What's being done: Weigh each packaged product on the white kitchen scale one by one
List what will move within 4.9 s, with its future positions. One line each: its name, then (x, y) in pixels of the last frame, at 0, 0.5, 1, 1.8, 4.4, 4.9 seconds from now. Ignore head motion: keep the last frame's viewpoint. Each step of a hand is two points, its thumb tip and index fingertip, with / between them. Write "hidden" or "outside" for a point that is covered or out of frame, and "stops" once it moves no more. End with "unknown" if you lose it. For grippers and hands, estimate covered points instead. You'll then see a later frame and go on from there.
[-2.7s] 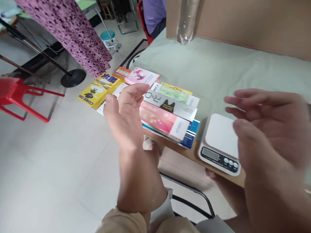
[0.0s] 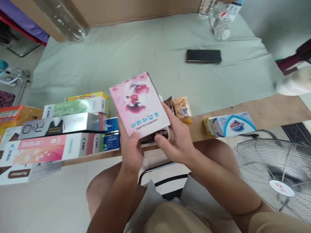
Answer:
pink flower-print box: (139, 106) outside (281, 74) (306, 73) hidden hidden
left hand: (137, 130)/(130, 106) outside (256, 65)/(247, 70) (261, 69)/(252, 77) (158, 183)/(119, 229) outside
right hand: (154, 137)/(159, 101) outside (294, 86)/(305, 77) (291, 83)/(286, 77) (223, 149)/(268, 178) (65, 167)/(89, 176)

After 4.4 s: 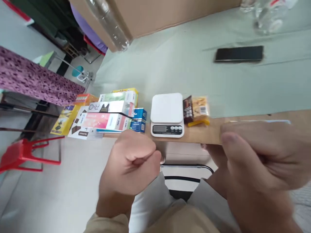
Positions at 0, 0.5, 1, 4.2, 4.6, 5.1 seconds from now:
white Super Meal box: (79, 124) (79, 124) (85, 126) (157, 99) (160, 99) (162, 97)
left hand: (160, 149)/(130, 165) (56, 143)/(48, 160) (71, 139)/(73, 142) (146, 125)/(136, 108) (141, 117)/(141, 107) (144, 116)/(142, 108)
right hand: (218, 134)/(262, 168) (107, 130)/(118, 138) unknown

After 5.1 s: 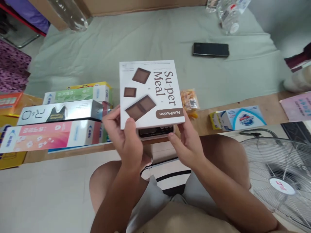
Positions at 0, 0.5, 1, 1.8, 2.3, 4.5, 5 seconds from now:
pink flower-print box: (299, 107) (299, 107) (299, 107) (293, 103) (297, 101) hidden hidden
white Super Meal box: (151, 93) outside (304, 62) (287, 69) (291, 70) hidden hidden
yellow COME ON box: (11, 139) (11, 139) hidden hidden hidden outside outside
left hand: (131, 119)/(126, 109) outside (267, 44)/(267, 43) (262, 53)/(263, 54) (264, 55)/(268, 55) outside outside

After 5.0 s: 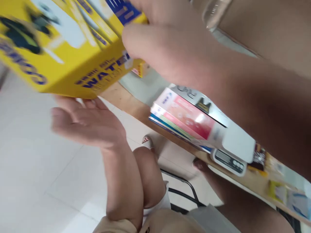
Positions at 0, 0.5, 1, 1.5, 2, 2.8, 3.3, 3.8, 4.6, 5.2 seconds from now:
yellow COME ON box: (68, 45) (302, 82) (249, 125) (260, 130) (250, 124) (263, 127) outside outside outside outside
white and blue soap box: (298, 202) (298, 202) (298, 202) (298, 202) (298, 202) (298, 202) (298, 202) (298, 202) (298, 202) (309, 192)
left hand: (48, 110)/(61, 76) outside (275, 169)/(265, 163) (290, 170)/(269, 139) (277, 158)/(259, 138) (291, 158)/(290, 134) unknown
right hand: (142, 35)/(101, 16) outside (290, 130)/(290, 117) outside (266, 176)/(293, 157) (267, 171)/(280, 154) outside outside unknown

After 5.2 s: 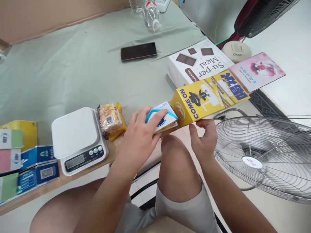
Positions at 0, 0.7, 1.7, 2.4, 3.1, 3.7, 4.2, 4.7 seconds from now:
white and blue soap box: (162, 117) (169, 112) (171, 119) (173, 123) stops
small orange box: outside outside outside outside outside outside outside (38, 126)
left hand: (155, 130)/(165, 112) (161, 122)/(172, 105) (164, 134)/(164, 108) unknown
right hand: (191, 125)/(195, 127) (196, 134)/(197, 133) (179, 140)/(176, 137) outside outside outside unknown

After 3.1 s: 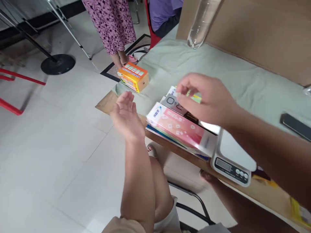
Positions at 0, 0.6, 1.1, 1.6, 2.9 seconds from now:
small orange box: (133, 76) (130, 77) (189, 101) (305, 149) (268, 142)
left hand: (114, 102)/(128, 91) (116, 94)/(131, 82) (98, 92)/(123, 71) outside (266, 144)/(268, 131)
right hand: (176, 97)/(175, 95) (132, 88)/(137, 75) unknown

